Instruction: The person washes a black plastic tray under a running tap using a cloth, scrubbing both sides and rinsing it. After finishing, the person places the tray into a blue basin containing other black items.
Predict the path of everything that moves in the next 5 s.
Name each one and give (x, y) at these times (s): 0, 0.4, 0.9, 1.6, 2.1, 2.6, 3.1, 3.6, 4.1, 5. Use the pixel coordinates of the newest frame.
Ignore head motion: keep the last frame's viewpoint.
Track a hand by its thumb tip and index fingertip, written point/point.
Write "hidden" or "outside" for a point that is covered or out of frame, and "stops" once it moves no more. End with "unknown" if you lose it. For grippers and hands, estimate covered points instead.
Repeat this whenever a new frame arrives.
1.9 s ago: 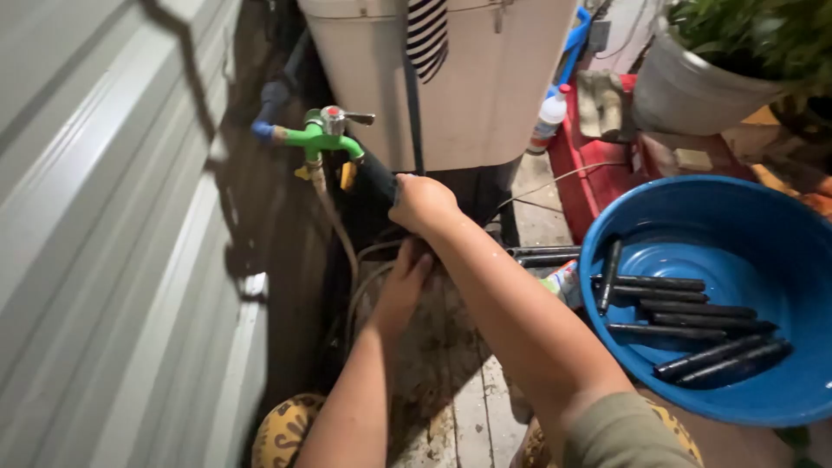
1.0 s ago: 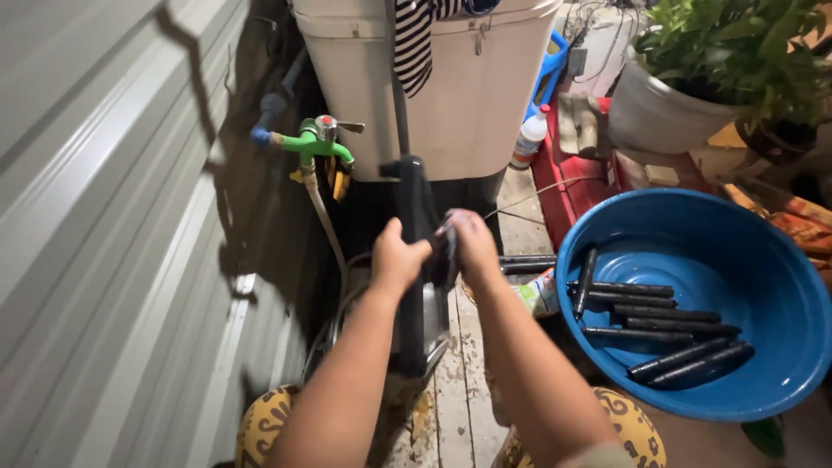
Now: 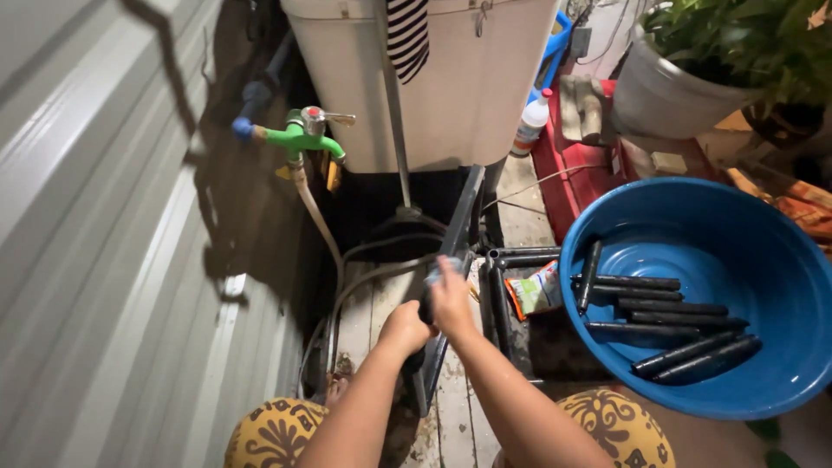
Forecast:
black plastic tray: (446, 283) (439, 298) (434, 310) (458, 283) (463, 271) (455, 255) (453, 250) (426, 269) (426, 264) (429, 256)
blue-grey cloth: (438, 276) (453, 237) (441, 247) (470, 207) (479, 176) (438, 143) (471, 155) (485, 181) (528, 171) (472, 164)
left hand: (435, 331)/(421, 318) (424, 374)/(409, 360) (437, 283)/(428, 277) (450, 316)/(442, 301) (449, 312)/(442, 294) (459, 209)/(444, 194) (443, 209)/(430, 189) (396, 245)/(382, 223) (373, 255)/(360, 232) (402, 299)/(369, 259)
right hand: (434, 285)/(443, 261) (442, 251)/(450, 229) (426, 261)/(438, 236) (463, 208)/(477, 202) (472, 188)/(474, 169) (431, 153)/(432, 134) (461, 157)/(463, 152) (476, 180)/(478, 182) (521, 168)/(523, 167) (469, 167)/(472, 152)

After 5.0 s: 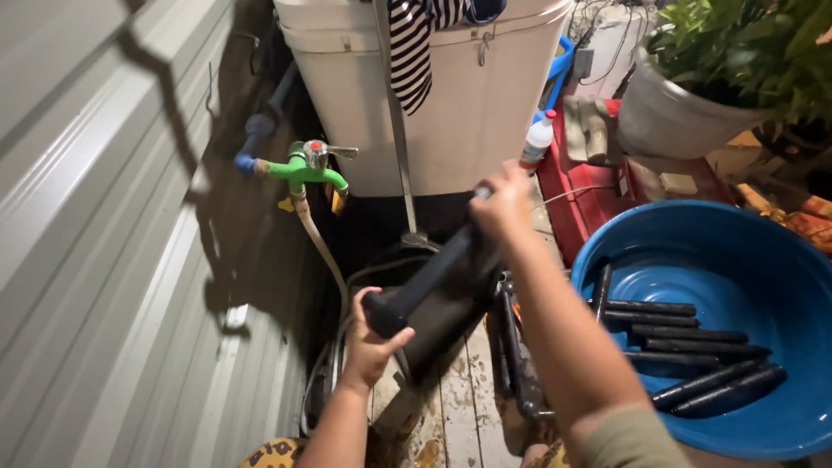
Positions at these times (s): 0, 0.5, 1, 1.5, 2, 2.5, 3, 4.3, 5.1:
black plastic tray: (439, 289) (448, 281) (454, 259) (434, 270) (441, 263) (440, 266) (437, 262) (426, 325) (400, 331)
blue-grey cloth: (482, 195) (502, 169) (425, 277) (484, 204) (386, 315) (392, 316) (383, 318) (426, 257) (388, 249)
left hand: (412, 335)/(378, 292) (442, 279)/(416, 272) (424, 246)/(421, 227) (428, 261)/(415, 229) (420, 248)/(411, 221) (418, 245)/(411, 222) (421, 243)/(410, 219) (413, 325)/(395, 277) (376, 303)/(359, 273)
right hand: (480, 198)/(483, 182) (511, 157)/(515, 161) (412, 290)/(418, 280) (476, 206)/(481, 198) (391, 331)/(386, 311) (395, 331)/(392, 318) (374, 329)/(365, 305) (423, 270)/(421, 259) (396, 258)/(401, 261)

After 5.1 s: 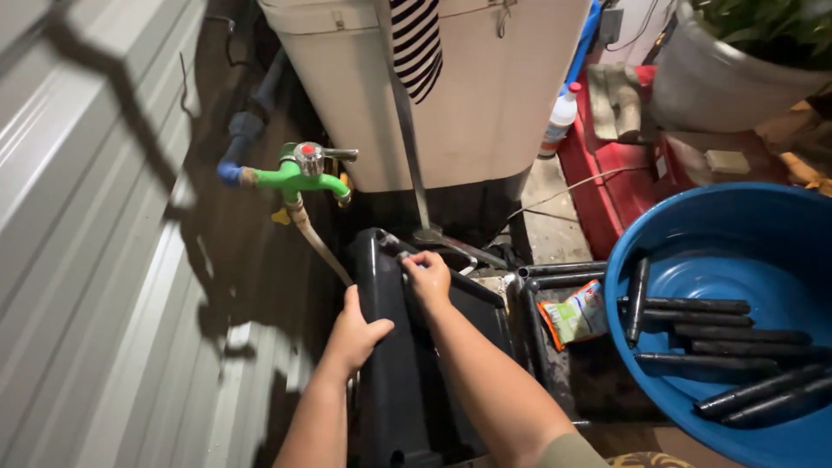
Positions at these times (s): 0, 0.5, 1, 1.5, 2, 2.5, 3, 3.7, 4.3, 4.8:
blue-grey cloth: (398, 251) (431, 291) (438, 285) (437, 308) (444, 291) (432, 304) (428, 297) (433, 285) (447, 294) (472, 293)
right hand: (407, 260)/(414, 263) (385, 259)/(386, 253) (410, 254)/(411, 249) (402, 218)/(399, 230) (411, 270)/(401, 253) (412, 248)/(388, 237) (403, 248)/(392, 236) (395, 233)/(393, 219) (416, 280)/(410, 266) (467, 291)/(473, 284)

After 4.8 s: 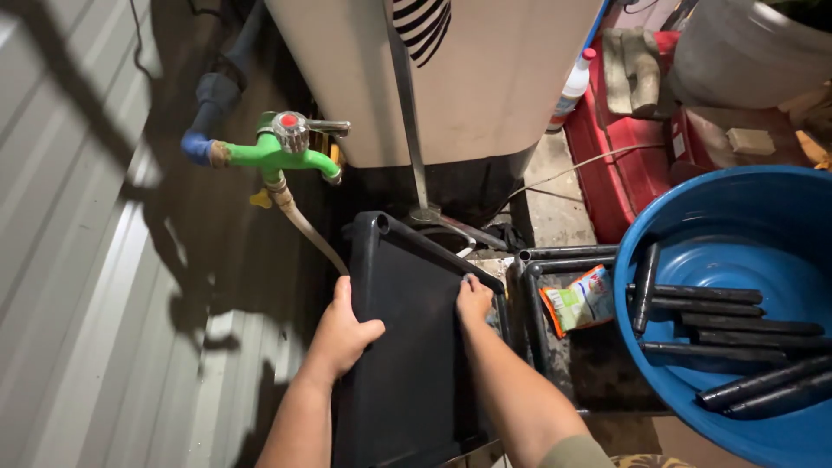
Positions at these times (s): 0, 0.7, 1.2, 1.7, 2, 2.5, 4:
black plastic tray: (416, 344) (423, 345) (417, 347) (413, 347) (408, 346) (417, 352) (423, 327)
blue-grey cloth: (468, 279) (409, 313) (396, 324) (391, 326) (464, 294) (395, 259) (486, 283)
left hand: (378, 321)/(354, 275) (364, 285)/(347, 270) (352, 285)/(341, 278) (358, 288)/(345, 282) (367, 291)/(346, 274) (379, 293)/(361, 280) (380, 315)/(360, 279)
right hand: (463, 278)/(469, 270) (390, 356)/(382, 335) (373, 356)/(368, 331) (388, 349)/(385, 330) (460, 301)/(467, 288) (395, 256)/(402, 261) (482, 276)/(481, 276)

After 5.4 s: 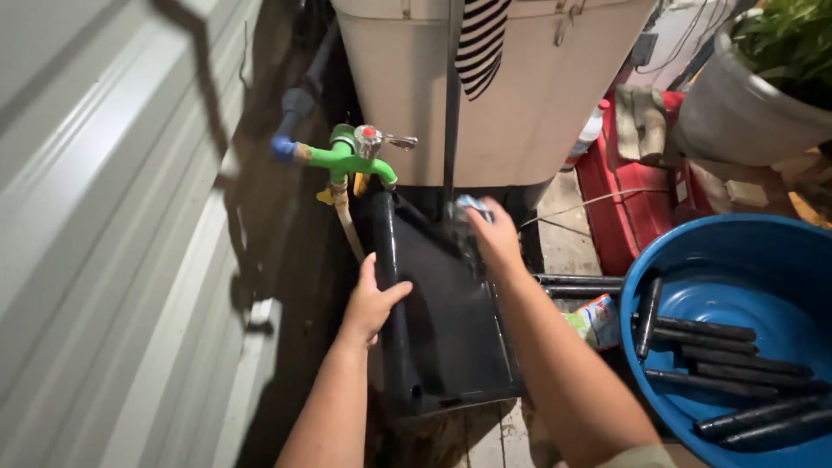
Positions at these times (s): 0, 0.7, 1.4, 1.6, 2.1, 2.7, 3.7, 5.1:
black plastic tray: (442, 312) (443, 322) (429, 313) (430, 311) (427, 313) (427, 314) (418, 310) (424, 304)
blue-grey cloth: (468, 224) (390, 189) (421, 244) (393, 247) (390, 230) (409, 239) (410, 238) (409, 279)
left hand: (408, 284)/(383, 252) (415, 289)/(389, 244) (404, 290)/(373, 255) (395, 294)/(371, 255) (394, 296)/(366, 259) (385, 295)/(357, 257) stops
right hand: (468, 212)/(466, 207) (400, 170)/(369, 136) (430, 229)/(432, 223) (391, 263)/(393, 237) (397, 214)/(392, 227) (408, 248)/(414, 231) (413, 230)/(410, 233) (412, 291)/(416, 279)

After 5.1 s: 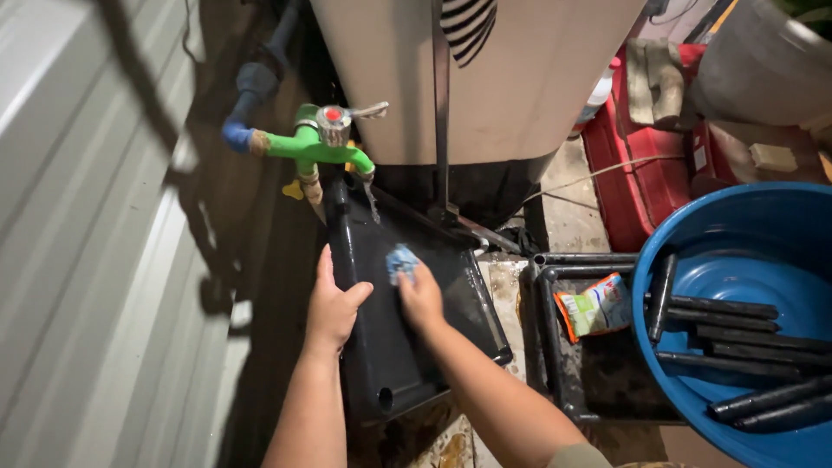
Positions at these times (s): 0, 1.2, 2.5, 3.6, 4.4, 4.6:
black plastic tray: (413, 296) (411, 293) (405, 274) (400, 284) (386, 298) (388, 292)
blue-grey cloth: (400, 264) (376, 311) (388, 185) (406, 213) (377, 258) (440, 212)
left hand: (368, 284)/(331, 243) (365, 280)/(333, 246) (353, 286)/(329, 263) (338, 311)/(317, 295) (349, 322)/(355, 302) (345, 326)/(353, 307)
right hand: (403, 277)/(409, 263) (380, 321)/(373, 292) (381, 192)/(387, 195) (404, 222)/(411, 212) (384, 264)/(393, 257) (434, 218)/(440, 211)

